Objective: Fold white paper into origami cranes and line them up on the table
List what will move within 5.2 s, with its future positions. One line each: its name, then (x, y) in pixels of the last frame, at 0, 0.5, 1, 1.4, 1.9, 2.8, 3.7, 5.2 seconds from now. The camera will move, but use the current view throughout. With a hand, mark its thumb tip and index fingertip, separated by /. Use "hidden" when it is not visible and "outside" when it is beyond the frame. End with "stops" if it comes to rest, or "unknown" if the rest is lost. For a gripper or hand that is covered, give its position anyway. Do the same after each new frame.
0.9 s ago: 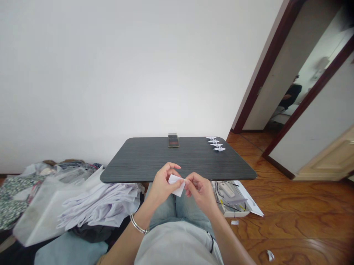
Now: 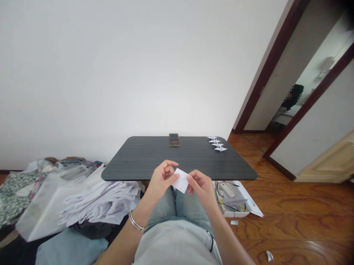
folded white paper square: (181, 180) (185, 182) (185, 182) (185, 181) (185, 180) (186, 179) (188, 180) (188, 182)
left hand: (182, 174)/(178, 167) (183, 176)/(179, 166) (182, 178)/(180, 165) (179, 175)/(178, 163) (184, 177)/(179, 180) (184, 178)/(181, 180) (184, 177)/(184, 181) (184, 177)/(183, 183)
right hand: (187, 175)/(188, 182) (191, 175)/(193, 183) (192, 175)/(194, 184) (192, 175)/(194, 184) (192, 175)/(193, 182) (193, 175)/(193, 182) (189, 177)/(190, 184) (188, 179)/(194, 188)

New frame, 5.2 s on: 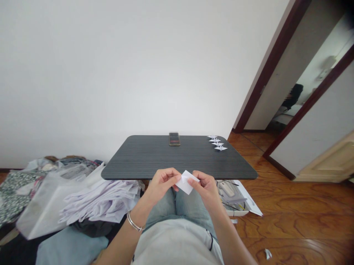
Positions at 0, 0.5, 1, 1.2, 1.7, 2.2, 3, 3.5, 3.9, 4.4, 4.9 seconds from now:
folded white paper square: (188, 181) (186, 182) (182, 180) (183, 180) (181, 183) (183, 181) (185, 181) (186, 181) (181, 171) (180, 174) (181, 174)
left hand: (184, 176)/(182, 183) (182, 174)/(180, 183) (181, 173)/(177, 180) (182, 174)/(178, 180) (183, 178)/(178, 184) (178, 176)/(176, 184) (186, 181)/(178, 189) (187, 184)/(180, 189) (181, 173)/(178, 180) (180, 172)/(175, 179) (177, 171)/(175, 165)
right hand: (188, 179)/(193, 188) (186, 179)/(193, 188) (188, 176)/(190, 183) (189, 175)/(192, 183) (188, 176)/(191, 185) (190, 175)/(193, 182) (191, 172)/(194, 180) (191, 171)/(194, 178) (184, 174)/(188, 182) (186, 172)/(188, 181) (183, 176)/(186, 184)

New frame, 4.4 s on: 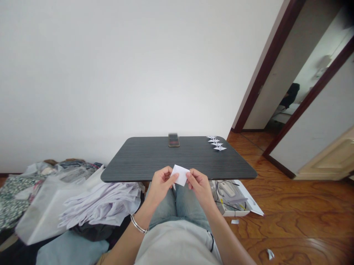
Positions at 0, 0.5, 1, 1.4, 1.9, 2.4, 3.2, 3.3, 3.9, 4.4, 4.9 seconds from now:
left hand: (180, 174)/(175, 180) (177, 172)/(175, 166) (178, 176)/(176, 172) (176, 172)/(176, 173) (178, 178)/(177, 173) (176, 179)/(177, 174) (177, 176)/(176, 174) (177, 175)/(176, 173) (179, 177)/(179, 172) (179, 178)/(181, 180) (177, 178)/(182, 177)
right hand: (186, 173)/(188, 182) (184, 178)/(187, 185) (187, 177)/(191, 185) (187, 177)/(191, 186) (187, 177)/(191, 186) (188, 178)/(191, 186) (187, 177)/(187, 180) (187, 176)/(188, 171) (186, 176)/(186, 178) (186, 176)/(185, 178) (185, 175)/(184, 180)

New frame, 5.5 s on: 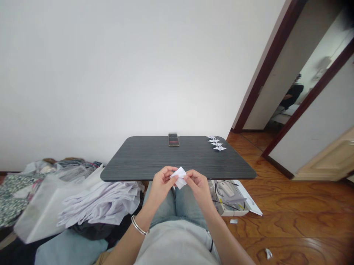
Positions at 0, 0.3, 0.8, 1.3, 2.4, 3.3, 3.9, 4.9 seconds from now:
right hand: (184, 176)/(185, 181) (183, 177)/(185, 182) (184, 173)/(185, 172) (184, 172)/(184, 180) (184, 178)/(181, 179) (186, 173)/(183, 181) stops

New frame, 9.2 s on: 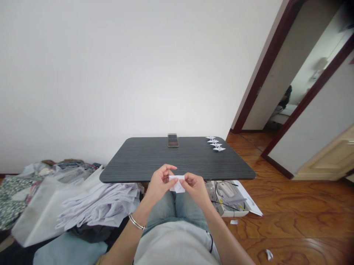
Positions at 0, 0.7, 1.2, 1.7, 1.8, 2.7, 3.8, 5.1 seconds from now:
left hand: (180, 180)/(177, 171) (176, 177)/(172, 168) (180, 178)/(177, 169) (173, 177)/(170, 166) (173, 178)/(170, 166) (175, 176)/(175, 174) (177, 181)/(175, 178) (178, 176)/(175, 168)

